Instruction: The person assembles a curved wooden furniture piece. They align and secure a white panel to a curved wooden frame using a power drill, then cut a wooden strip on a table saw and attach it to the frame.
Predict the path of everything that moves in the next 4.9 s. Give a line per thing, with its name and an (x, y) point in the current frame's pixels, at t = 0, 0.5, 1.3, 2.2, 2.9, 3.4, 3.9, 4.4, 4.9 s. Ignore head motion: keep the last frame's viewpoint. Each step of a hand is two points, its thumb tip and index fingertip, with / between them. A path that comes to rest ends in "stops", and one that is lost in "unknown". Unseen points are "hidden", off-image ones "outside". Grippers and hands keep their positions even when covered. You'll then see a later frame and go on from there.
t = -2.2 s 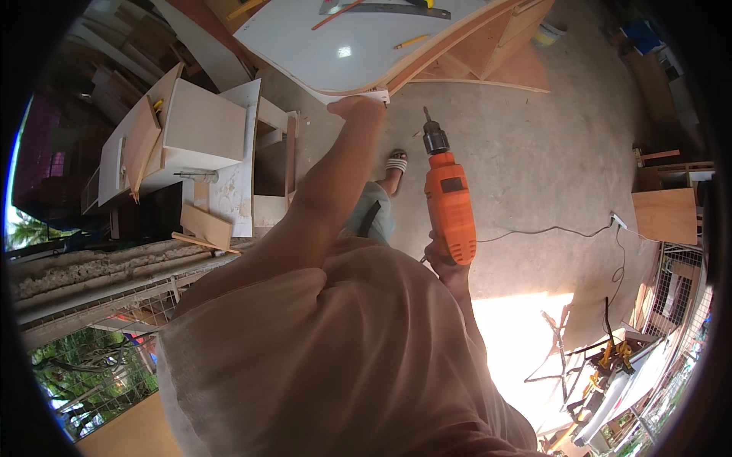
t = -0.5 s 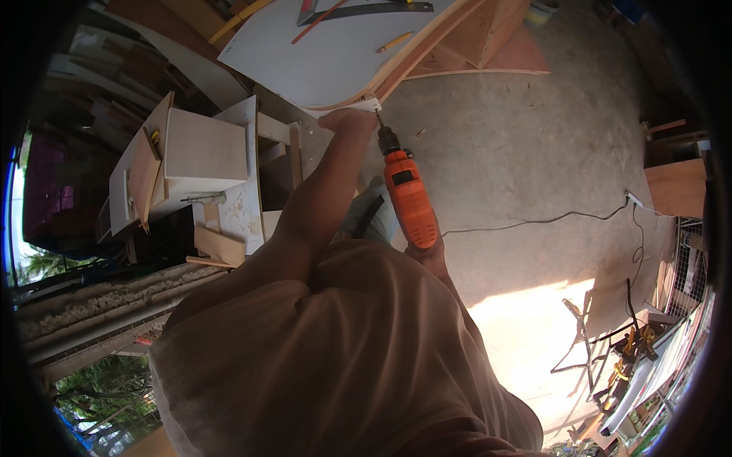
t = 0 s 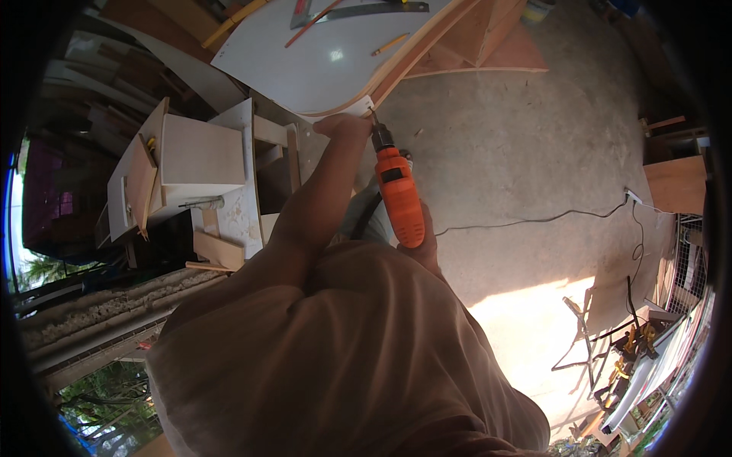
orange power drill: (397, 189) (410, 187) (421, 190) (423, 185) (421, 185) (415, 171) (412, 165) (495, 240) (516, 271)
white edging strip: (332, 114) (332, 117) (334, 121) (335, 124) (335, 123) (328, 116) (323, 114) (310, 104) (301, 103)
left hand: (322, 118)/(335, 102) (319, 120)/(332, 105) (314, 119)/(335, 106) (312, 119)/(332, 108) (319, 123)/(328, 108) (320, 116)/(336, 108) (315, 126)/(325, 118) (319, 111)/(335, 102) (318, 106)/(337, 97)
right hand: (400, 233)/(419, 201) (409, 234)/(424, 203) (441, 219)/(427, 212) (443, 215)/(429, 213) (431, 215)/(427, 206) (425, 233)/(427, 198) (422, 228)/(421, 202) (483, 295)/(480, 262) (499, 332)/(502, 290)

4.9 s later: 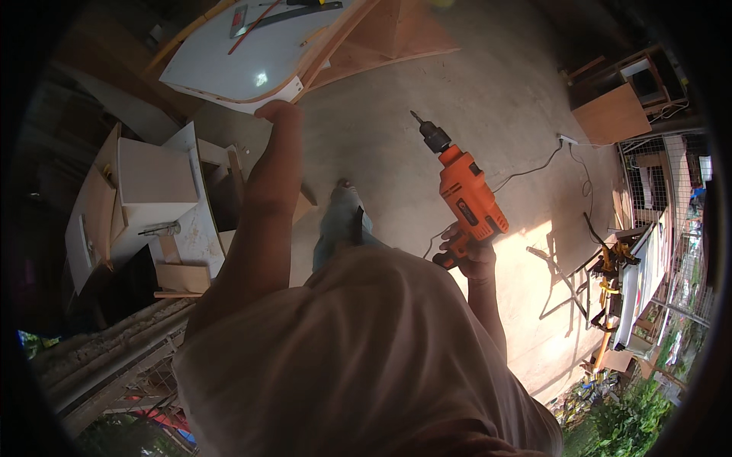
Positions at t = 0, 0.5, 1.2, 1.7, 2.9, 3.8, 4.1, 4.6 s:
orange power drill: (468, 194) (478, 196) (477, 166) (443, 138) (441, 130) hidden hidden hidden
white edging strip: (247, 106) (256, 100) (261, 113) (237, 141) (234, 139) (263, 105) stops
left hand: (263, 106)/(278, 98) (288, 105)/(259, 111) (254, 108)/(247, 111) (197, 120)/(216, 108) (205, 113)/(220, 106) (252, 115)/(268, 100) stops
right hand: (472, 253)/(462, 217) (478, 252)/(468, 219) (488, 196)/(475, 181) (455, 157)/(452, 136) (443, 150)/(444, 136) (351, 64)/(333, 62) (347, 62)/(328, 61) (337, 59)/(324, 65)

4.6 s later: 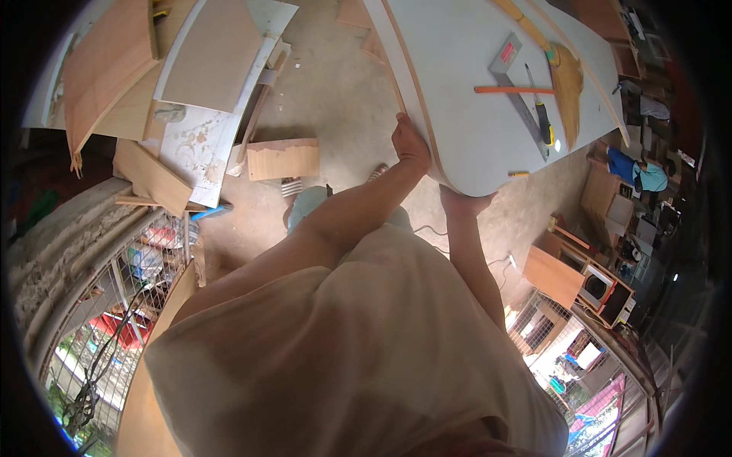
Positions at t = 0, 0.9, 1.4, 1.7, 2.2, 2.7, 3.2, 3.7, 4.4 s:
white edging strip: (411, 110) (398, 73) (399, 100) (401, 106) (403, 109) (393, 104) (391, 118) (394, 124) (389, 96)
left hand: (396, 113)/(416, 114) (395, 80)/(407, 88) outside outside (373, 41)/(390, 39) (394, 109)/(412, 108) (393, 102)/(414, 97) (411, 105)/(429, 101) (400, 101)/(418, 97)
right hand: (497, 180)/(483, 158) (474, 166)/(460, 151) (478, 173)/(461, 150) (473, 180)/(463, 158) (473, 176)/(467, 154) (468, 200)/(453, 171) (469, 188)/(451, 162) (463, 182)/(450, 160) (508, 168)/(526, 166)

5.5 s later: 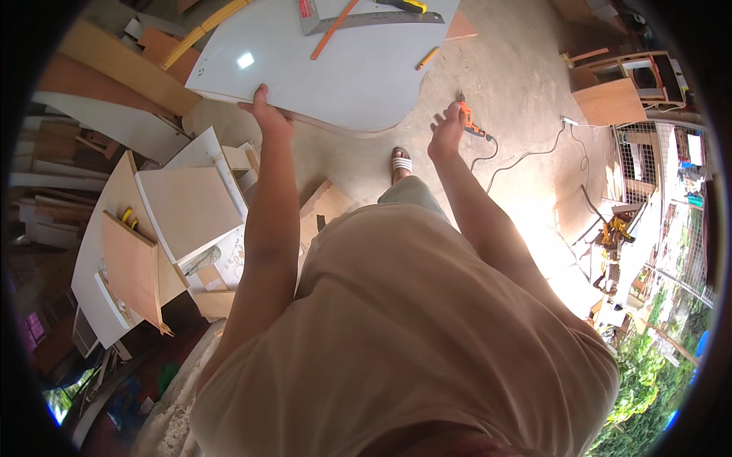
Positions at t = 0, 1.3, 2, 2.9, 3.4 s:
white edging strip: (304, 120) (335, 134) (381, 137) (345, 139) (340, 128)
left hand: (261, 88)/(254, 87) (366, 134)/(336, 127) (364, 141)/(355, 134) (361, 141)/(366, 123) (363, 134)/(367, 125)
right hand: (447, 102)/(447, 98) (405, 105)/(383, 103) (410, 125)/(410, 110) (388, 128)/(383, 97) (392, 125)/(373, 96)

